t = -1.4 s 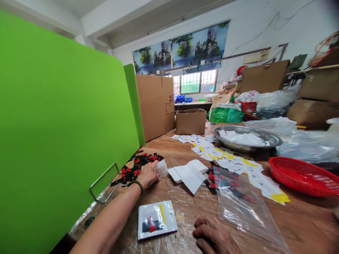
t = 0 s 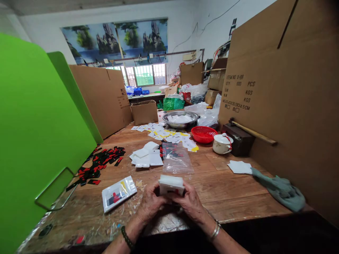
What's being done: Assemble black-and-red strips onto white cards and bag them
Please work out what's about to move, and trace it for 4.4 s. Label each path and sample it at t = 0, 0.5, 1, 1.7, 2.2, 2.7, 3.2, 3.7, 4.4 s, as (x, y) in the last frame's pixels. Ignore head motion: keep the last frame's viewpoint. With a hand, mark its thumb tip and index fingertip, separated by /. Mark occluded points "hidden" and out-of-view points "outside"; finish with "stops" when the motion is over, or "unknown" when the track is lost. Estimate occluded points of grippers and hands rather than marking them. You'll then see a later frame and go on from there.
clear plastic zip bag: (176, 158) (176, 158) (178, 155) (176, 156) (175, 158) (167, 164) (165, 168) (160, 174) (154, 178)
thick stack of packaged cards: (171, 186) (207, 195) (209, 194) (200, 186) (199, 191) (203, 186) (202, 186) (210, 183) (196, 193)
left hand: (174, 198)/(172, 187) (173, 170)/(176, 168) (171, 166)/(177, 167) (184, 171)/(188, 167) (186, 172)/(191, 171) (186, 174)/(190, 176) (187, 180)/(191, 178) (186, 181)/(189, 180) (185, 183)/(189, 184)
right hand: (168, 194)/(168, 184) (206, 192)/(201, 190) (207, 191)/(201, 190) (196, 184)/(194, 182) (194, 188)/(194, 186) (198, 184)/(195, 180) (197, 184)/(195, 181) (207, 183)/(204, 180) (192, 192)/(189, 185)

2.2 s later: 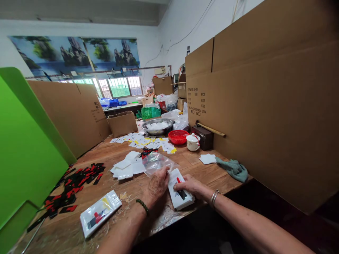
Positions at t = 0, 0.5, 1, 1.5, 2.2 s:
clear plastic zip bag: (156, 164) (149, 170) (147, 175) (144, 181) (138, 187)
thick stack of packaged cards: (180, 189) (181, 183) (181, 184) (186, 179) (177, 191)
left hand: (167, 175)/(171, 173) (167, 176)/(170, 177) (168, 181)/(171, 179) (167, 182)/(170, 181) (167, 184)/(169, 184)
right hand: (175, 187)/(175, 186) (177, 182)/(175, 180) (176, 183)/(175, 180) (183, 179)/(182, 177) (173, 191)/(170, 186)

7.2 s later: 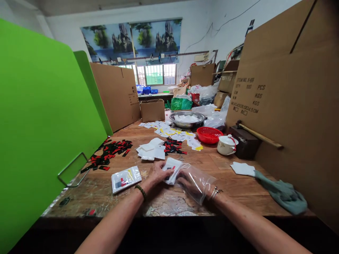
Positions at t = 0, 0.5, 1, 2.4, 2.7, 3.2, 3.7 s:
clear plastic zip bag: (192, 181) (192, 181) (194, 181) (194, 181) (194, 181) (194, 181) (192, 172)
thin stack of packaged cards with yellow stripe: (126, 179) (126, 179) (127, 184) (132, 192) (150, 193) (241, 202) (237, 201)
left hand: (173, 172)/(171, 167) (167, 170)/(164, 163) (123, 187)/(125, 177) (126, 203)/(128, 198) (155, 199)/(154, 191) (224, 203)/(220, 197) (209, 183)/(213, 179)

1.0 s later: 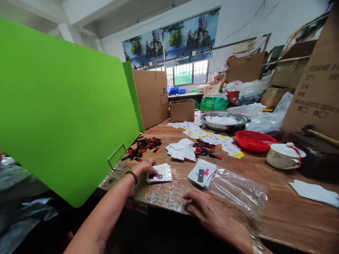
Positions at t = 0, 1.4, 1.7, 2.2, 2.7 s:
clear plastic zip bag: (233, 188) (233, 188) (233, 188) (233, 188) (231, 175)
thin stack of packaged cards with yellow stripe: (159, 174) (165, 181) (187, 184) (311, 223) (301, 222)
left hand: (155, 175)/(156, 167) (160, 189)/(161, 185) (190, 191)/(187, 185) (281, 218)/(273, 209) (256, 192)/(262, 188)
right hand: (191, 207)/(184, 201) (170, 188)/(169, 184) (193, 190)/(186, 179) (320, 223)/(292, 213) (286, 210)/(286, 217)

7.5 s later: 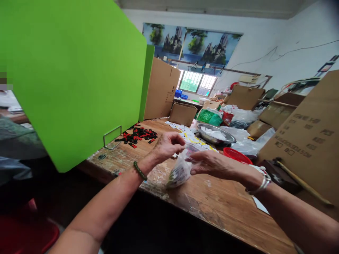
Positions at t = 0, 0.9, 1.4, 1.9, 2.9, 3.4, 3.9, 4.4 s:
clear plastic zip bag: (182, 167) (186, 169) (185, 174) (187, 172) (187, 165) (183, 156) (181, 159) (185, 160)
thin stack of packaged cards with yellow stripe: (175, 179) (182, 171) (181, 173) (183, 173) (182, 170) (181, 163) stops
left hand: (186, 148)/(185, 145) (174, 187)/(174, 166) (174, 189)/(174, 166) (177, 188)/(176, 167) (179, 182)/(176, 163) (180, 169)/(177, 160) (177, 176)/(175, 158) (177, 178)/(175, 159)
right hand: (190, 168)/(190, 167) (192, 167)/(190, 168) (189, 171)/(188, 175) unknown

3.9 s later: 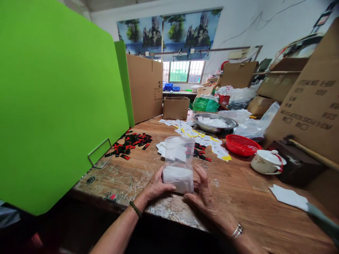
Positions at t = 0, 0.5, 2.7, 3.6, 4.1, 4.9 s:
clear plastic zip bag: (179, 165) (183, 166) (181, 181) (183, 184) (185, 185) (189, 184)
thick stack of packaged cards: (177, 181) (177, 178) (175, 186) (176, 189) (176, 191) (179, 192)
thin stack of packaged cards with yellow stripe: (178, 174) (178, 172) (174, 180) (175, 183) (176, 184) (180, 186)
left hand: (177, 189)/(172, 165) (177, 191)/(172, 166) (172, 197)/(173, 172) (173, 199)/(175, 173) (173, 200)/(175, 174) (176, 206)/(173, 177)

